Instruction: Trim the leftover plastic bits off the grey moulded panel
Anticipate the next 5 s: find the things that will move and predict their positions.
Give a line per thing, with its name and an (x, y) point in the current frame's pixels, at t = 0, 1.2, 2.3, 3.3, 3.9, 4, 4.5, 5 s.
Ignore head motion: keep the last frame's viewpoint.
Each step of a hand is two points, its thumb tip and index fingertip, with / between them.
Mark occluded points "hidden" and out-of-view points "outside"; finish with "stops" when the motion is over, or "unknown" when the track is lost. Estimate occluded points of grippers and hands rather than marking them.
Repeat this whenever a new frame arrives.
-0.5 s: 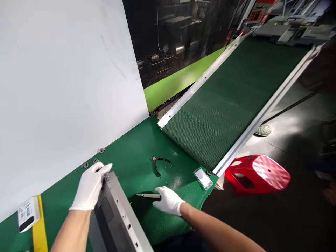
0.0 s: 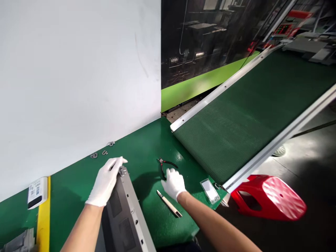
grey moulded plastic panel: (121, 220) (119, 250) hidden (124, 247) (125, 243) (125, 244) (123, 250) (125, 243)
black and red side cutters: (165, 165) hidden outside outside outside outside outside (184, 249)
small grey plastic hook: hidden outside hidden (177, 236) (177, 232) (177, 233) (177, 239) (177, 223)
small grey plastic hook: (123, 171) (113, 173) hidden (137, 165) (139, 165) (138, 165) (138, 167) (138, 163)
left hand: (123, 158)/(125, 164) (119, 178)/(117, 175) unknown

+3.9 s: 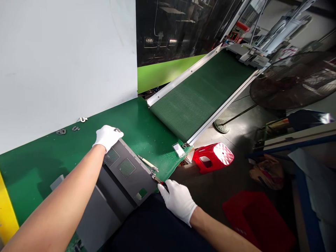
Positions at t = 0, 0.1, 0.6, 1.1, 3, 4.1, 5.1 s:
grey moulded plastic panel: (109, 193) (109, 193) (107, 196) (109, 194) (111, 182) stops
black and red side cutters: (162, 184) (162, 184) (161, 187) (159, 179) (156, 163) (132, 148) (130, 148)
small grey plastic hook: (153, 173) (153, 173) (154, 175) (154, 168) hidden (78, 134) (78, 134)
small grey plastic hook: (118, 130) (117, 131) (117, 131) (116, 131) (127, 139) stops
small grey plastic hook: (78, 246) (77, 247) (73, 251) outside hidden (55, 187) (56, 185)
left hand: (121, 135)/(117, 137) (121, 135)/(117, 138) (120, 136)/(116, 138) (119, 135)/(117, 138) (108, 127)/(108, 131) (130, 137)/(127, 143) (131, 137)/(127, 143)
right hand: (160, 185)/(166, 191) (160, 186)/(166, 191) (158, 189)/(165, 190) (156, 182)/(164, 185) (156, 161)/(156, 172) (131, 146)/(135, 155) (130, 147)/(134, 155)

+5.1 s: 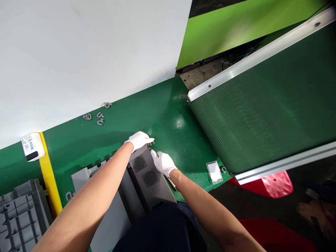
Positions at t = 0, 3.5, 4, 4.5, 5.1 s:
grey moulded plastic panel: (125, 194) hidden (111, 177) stops
black and red side cutters: (152, 150) (171, 183) (165, 182) (164, 180) (164, 178)
small grey plastic hook: (151, 141) (83, 125) stops
small grey plastic hook: (69, 196) hidden (164, 177) stops
right hand: (152, 151)/(155, 159) (172, 187)/(174, 197) (163, 182)/(165, 189) (163, 181)/(165, 187) (163, 180)/(166, 186)

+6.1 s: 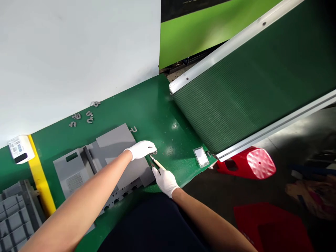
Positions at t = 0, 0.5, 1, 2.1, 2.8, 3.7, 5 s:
grey moulded plastic panel: (101, 168) (107, 176) (105, 174) (106, 174) (106, 174) (69, 215) outside
black and red side cutters: (155, 166) (149, 152) (134, 139) (134, 138) (135, 137) (157, 142) (157, 142)
cream-handled trimming knife: (159, 165) (159, 165) (159, 165) (159, 165) (159, 165) (154, 165) outside
small grey plastic hook: (154, 151) (82, 111) (82, 111) (82, 111) (82, 111) hidden hidden
left hand: (154, 149)/(153, 153) (124, 123)/(125, 124) (134, 127)/(133, 132) (135, 127)/(133, 131) (132, 124)/(132, 126) (42, 135)/(31, 150) outside
right hand: (155, 169)/(157, 175) (148, 152)/(150, 161) (134, 139)/(138, 147) (132, 136)/(137, 145) (135, 137)/(140, 145) (161, 167)/(157, 166) outside/(10, 202)

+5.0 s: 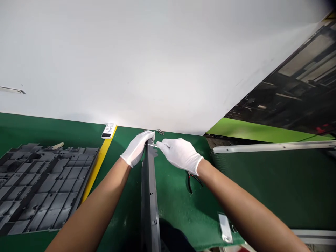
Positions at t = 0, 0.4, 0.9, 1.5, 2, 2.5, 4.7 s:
grey moulded plastic panel: (150, 200) (151, 204) (152, 205) (153, 206) (152, 206) (152, 201) (155, 216)
cream-handled trimming knife: (158, 146) (155, 145) (157, 146) (158, 147) (158, 146) (171, 145) hidden
left hand: (154, 133)/(152, 142) (154, 134)/(153, 144) (155, 137)/(156, 146) (158, 138)/(157, 147) (156, 135)/(155, 144) (157, 148)/(158, 135) (162, 144)/(158, 142)
right hand: (158, 143)/(166, 154) (156, 142)/(166, 152) (157, 144)/(167, 152) (157, 145)/(168, 152) (158, 144)/(169, 155) (172, 140)/(175, 156) unknown

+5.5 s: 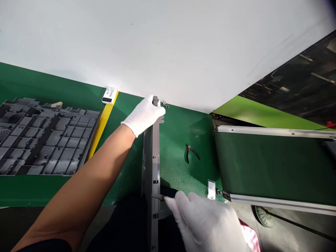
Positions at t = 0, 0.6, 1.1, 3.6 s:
grey moulded plastic panel: (152, 175) (152, 177) (152, 177) (186, 197)
cream-handled trimming knife: (163, 199) (164, 203) (165, 206) (230, 149)
left hand: (162, 112)/(160, 109) (162, 113)/(160, 109) (162, 114)/(160, 109) (184, 126)/(174, 125)
right hand: (173, 200)/(187, 219) (173, 205)/(188, 223) (174, 206)/(188, 223) (216, 143)/(208, 161)

